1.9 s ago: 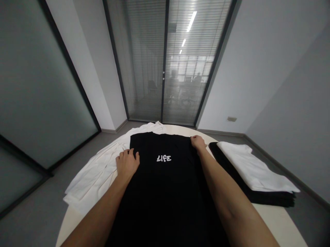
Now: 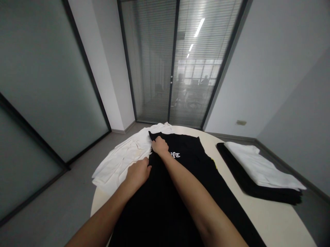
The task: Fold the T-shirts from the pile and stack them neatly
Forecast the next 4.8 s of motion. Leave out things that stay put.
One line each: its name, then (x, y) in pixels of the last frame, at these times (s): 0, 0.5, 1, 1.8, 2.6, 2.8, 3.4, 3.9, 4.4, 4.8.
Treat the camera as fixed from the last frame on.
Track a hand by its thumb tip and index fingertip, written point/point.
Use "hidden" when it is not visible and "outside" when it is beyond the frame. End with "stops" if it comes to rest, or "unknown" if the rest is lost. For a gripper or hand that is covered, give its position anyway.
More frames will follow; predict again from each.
black T-shirt with yellow and white print: (176, 187) (180, 189) (183, 189) (187, 196) (190, 196) (191, 196) (190, 196) (189, 194) (185, 185) (181, 183)
left hand: (149, 166)/(147, 166) (158, 180)/(156, 176) (172, 182)/(176, 180) (177, 202)/(176, 204) outside outside outside outside/(200, 237) (157, 167)/(158, 161) (156, 167)/(159, 167)
right hand: (154, 142)/(155, 141) (164, 143)/(166, 138) (166, 144)/(166, 135) (171, 156)/(169, 150) (174, 160)/(172, 153) (175, 159)/(172, 154) (177, 160)/(173, 155) (173, 155)/(173, 148) (164, 137)/(165, 136) (161, 137)/(162, 136)

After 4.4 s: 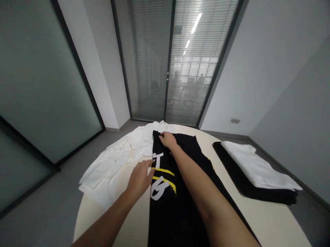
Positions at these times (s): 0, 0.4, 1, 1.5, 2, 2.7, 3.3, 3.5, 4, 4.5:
black T-shirt with yellow and white print: (181, 187) (178, 185) (180, 185) (181, 189) (185, 194) (183, 195) (183, 199) (180, 201) (178, 192) (179, 201)
left hand: (152, 169)/(154, 163) (152, 169)/(154, 168) (154, 169)/(156, 161) (157, 174)/(159, 165) (175, 183)/(175, 166) (175, 184)/(175, 167) (175, 183)/(174, 168) (175, 182)/(176, 171) (210, 236)/(216, 229) outside
right hand: (160, 136)/(161, 135) (157, 136)/(158, 135) (156, 136)/(155, 135) (169, 137)/(170, 134) (197, 147)/(200, 148) (188, 146)/(187, 138) (176, 153)/(178, 153) (174, 153)/(175, 154) (186, 175)/(181, 168) (187, 177)/(182, 172)

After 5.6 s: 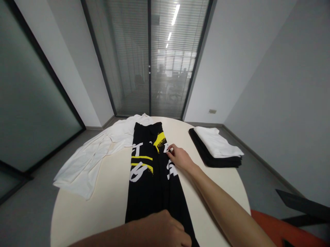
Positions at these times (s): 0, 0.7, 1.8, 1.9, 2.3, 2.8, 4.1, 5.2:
black T-shirt with yellow and white print: (155, 178) (155, 178) (155, 170) (154, 169) (155, 168) (158, 161) (155, 167) (157, 170)
left hand: outside outside (158, 195)/(160, 195) (158, 196)/(160, 195) (158, 186)/(166, 168) (160, 186)/(161, 164) (138, 130)/(138, 127) (140, 123)/(138, 119)
right hand: (168, 153)/(168, 150) (170, 154)/(168, 152) (152, 143)/(153, 142) (151, 142)/(152, 141) (157, 133)/(156, 133) (162, 124)/(160, 123) (160, 126)/(160, 125) (170, 121)/(173, 117)

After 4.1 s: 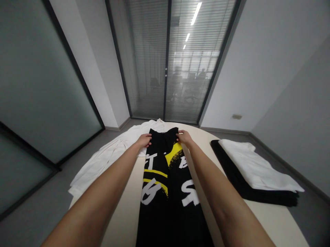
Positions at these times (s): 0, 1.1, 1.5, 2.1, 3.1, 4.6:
black T-shirt with yellow and white print: (169, 182) (174, 196) (179, 227) (179, 243) (175, 228) (171, 186)
left hand: (152, 137)/(152, 134) (155, 134)/(154, 129) (145, 222)/(144, 214) outside outside (151, 164)/(154, 159)
right hand: (176, 134)/(177, 133) (192, 135)/(195, 128) (219, 240)/(222, 221) outside outside (194, 173)/(193, 161)

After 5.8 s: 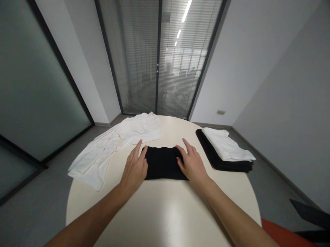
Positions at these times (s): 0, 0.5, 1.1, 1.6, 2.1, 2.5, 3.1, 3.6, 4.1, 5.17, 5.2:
black T-shirt with yellow and white print: (164, 163) (161, 164) (173, 164) (172, 164) (178, 160) (201, 142) (198, 137) (175, 161) (171, 160) (178, 163) (179, 161)
left hand: (146, 159)/(150, 147) (156, 161)/(154, 148) (156, 161)/(150, 169) (164, 168)/(164, 154) (165, 168)/(163, 152) (164, 169)/(162, 154) (173, 160)/(176, 154) (161, 157)/(158, 153) (155, 151)/(147, 142) (152, 151)/(152, 144) (152, 151)/(152, 144)
right hand: (176, 159)/(174, 147) (163, 172)/(164, 154) (188, 154)/(182, 148) (179, 154)/(184, 153) (186, 145)/(188, 145) (205, 127)/(208, 125) (199, 121)/(202, 118) (189, 156)/(193, 153) (189, 170)/(193, 165) (174, 143)/(178, 144) (176, 141)/(180, 142)

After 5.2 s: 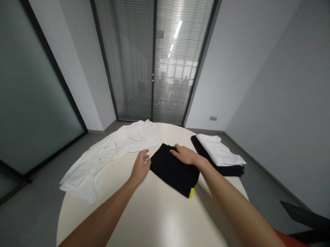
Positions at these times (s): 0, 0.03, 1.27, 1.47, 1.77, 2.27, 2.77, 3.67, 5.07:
black T-shirt with yellow and white print: (175, 170) (176, 168) (216, 153) (221, 151) stops
white T-shirt: (105, 152) (105, 152) (105, 152) (105, 152) (105, 152) (105, 152) (119, 158) (129, 158) (136, 182)
left hand: (149, 159)/(149, 152) (149, 159)/(149, 152) (156, 169)/(159, 163) (156, 169)/(159, 163) (145, 161)/(146, 155) (132, 156)/(137, 154) (161, 173)/(166, 177) (153, 175)/(152, 168) outside

